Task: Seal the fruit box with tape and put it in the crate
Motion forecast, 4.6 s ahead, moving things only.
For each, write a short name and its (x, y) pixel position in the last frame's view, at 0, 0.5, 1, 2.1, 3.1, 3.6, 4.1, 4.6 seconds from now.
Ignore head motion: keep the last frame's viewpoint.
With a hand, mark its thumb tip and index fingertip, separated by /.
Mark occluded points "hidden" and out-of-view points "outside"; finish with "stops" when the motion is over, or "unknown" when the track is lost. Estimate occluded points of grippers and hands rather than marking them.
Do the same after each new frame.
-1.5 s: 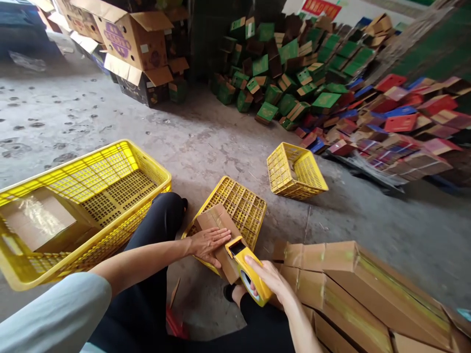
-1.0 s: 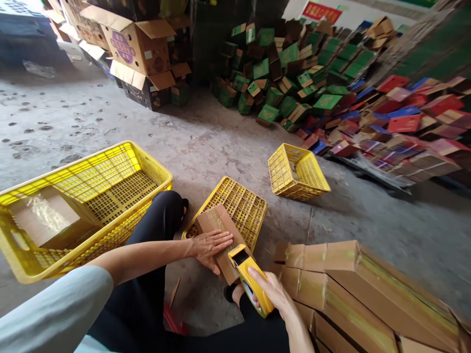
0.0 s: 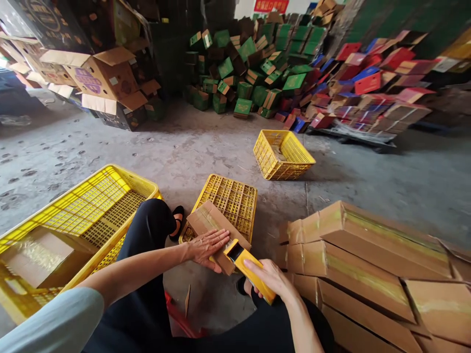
yellow tape dispenser: (250, 271) (256, 276) (259, 279) (263, 285) (266, 290) (266, 291) (270, 298) (267, 295)
left hand: (219, 273)/(231, 238) (219, 268)/(231, 235) (217, 271)/(231, 241) (225, 279)/(237, 245) (231, 289)/(243, 252) (236, 293)/(247, 257) (232, 286)/(243, 252) (208, 212)/(204, 211)
right hand: (245, 260)/(252, 274) (249, 266)/(256, 279) (252, 264)/(258, 284) (255, 274)/(262, 288) (259, 277)/(264, 289) (259, 282)/(266, 292) (264, 288)/(268, 299) (261, 283)/(264, 301)

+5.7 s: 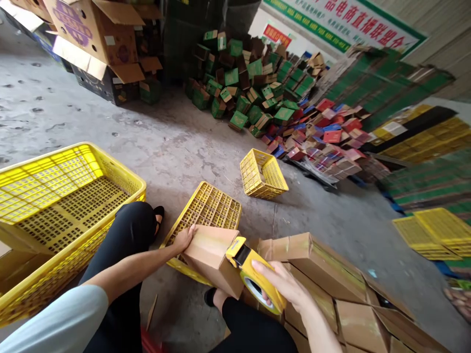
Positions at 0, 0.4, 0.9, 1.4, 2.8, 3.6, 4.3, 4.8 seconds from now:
yellow tape dispenser: (257, 277) (239, 255) (242, 262) (239, 264) (243, 269) (244, 271) (247, 274) (250, 277)
right hand: (250, 260)/(256, 278) (230, 234)/(236, 256) (235, 244)/(241, 264) (233, 246)/(241, 268) (237, 251)/(241, 270) (239, 249)/(243, 274) (241, 255)/(247, 275) (244, 259)/(247, 281)

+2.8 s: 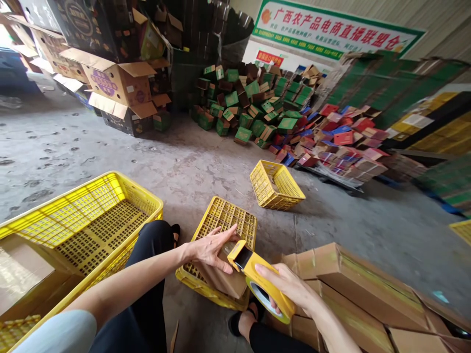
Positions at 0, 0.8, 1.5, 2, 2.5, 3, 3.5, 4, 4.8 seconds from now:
yellow tape dispenser: (262, 281) (263, 284) (267, 288) (270, 290) (264, 287) (266, 295) (267, 295) (264, 303) (268, 311)
left hand: (233, 274)/(238, 224) (235, 278)/(240, 225) (236, 278)/(241, 225) (229, 281)/(240, 229) (226, 276)/(239, 228) (225, 279)/(240, 231) (225, 289)/(243, 243) (223, 290)/(243, 248) (226, 294)/(248, 259)
right hand: (254, 262)/(261, 284) (255, 260)/(263, 288) (258, 266)/(267, 289) (261, 271)/(268, 296) (259, 270)/(264, 298) (260, 276)/(267, 302) (260, 276)/(265, 300) (260, 283)/(265, 302) (264, 290)/(270, 316)

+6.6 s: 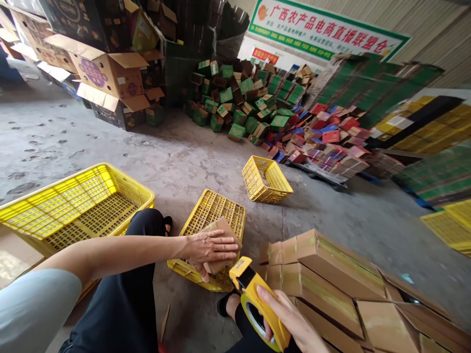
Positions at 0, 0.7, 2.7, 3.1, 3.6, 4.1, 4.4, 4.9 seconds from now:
small brown cardboard box: (216, 247) (217, 242) (222, 274) (224, 277) (224, 279) (222, 276) (221, 275) (211, 265)
yellow tape dispenser: (259, 303) (258, 303) (227, 265) (229, 270) (232, 277) (217, 260) (224, 264) (220, 259)
left hand: (213, 276)/(237, 255) (220, 271)/(236, 251) (208, 242)/(214, 236) (206, 264)/(216, 242) (213, 245)/(222, 237) unknown
right hand: (255, 282)/(259, 303) (254, 283)/(252, 306) (219, 249)/(223, 263) (223, 256)/(230, 272) (227, 263)/(231, 279) (213, 249)/(216, 261) (221, 252)/(223, 266) (217, 247)/(218, 258)

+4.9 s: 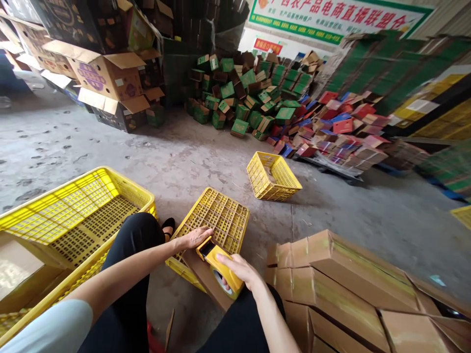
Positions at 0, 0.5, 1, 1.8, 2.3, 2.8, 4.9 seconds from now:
small brown cardboard box: (213, 273) (214, 273) (217, 273) (219, 273) (221, 278) (224, 281) (220, 265)
yellow tape dispenser: (222, 268) (225, 269) (229, 275) (232, 281) (233, 283) (237, 287) (237, 276)
left hand: (212, 230)/(217, 236) (198, 272)/(209, 243) (198, 274)/(209, 247) (203, 286)/(215, 251) (207, 293)/(218, 254) (206, 291)/(219, 256) (205, 281)/(216, 247)
right hand: (217, 254)/(219, 266) (220, 252)/(225, 269) (223, 263)/(229, 277) (225, 267)/(233, 282) (226, 269)/(233, 285) (230, 274)/(237, 290) (231, 264)/(237, 278)

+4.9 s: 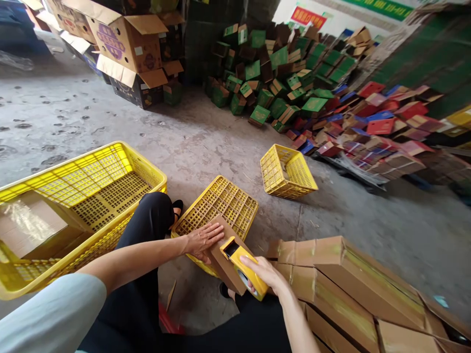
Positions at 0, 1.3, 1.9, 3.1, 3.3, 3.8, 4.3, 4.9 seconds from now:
small brown cardboard box: (227, 254) (229, 257) (231, 257) (216, 245) (213, 248) (212, 247) (215, 253) (216, 254)
yellow tape dispenser: (244, 268) (253, 282) (258, 287) (242, 266) (241, 268) (238, 271) (244, 275) (243, 275)
left hand: (211, 265)/(225, 236) (217, 278)/(232, 245) (214, 263)/(234, 240) (198, 254)/(223, 232) (199, 263)/(219, 237) (201, 264)/(219, 236) (203, 272)/(224, 240) (203, 279)/(228, 244)
right hand: (240, 256)/(244, 270) (247, 269)/(253, 284) (252, 277)/(257, 290) (237, 256)/(239, 269) (235, 257)/(238, 270) (235, 260)/(237, 272) (241, 261)/(243, 275) (237, 261)/(241, 274)

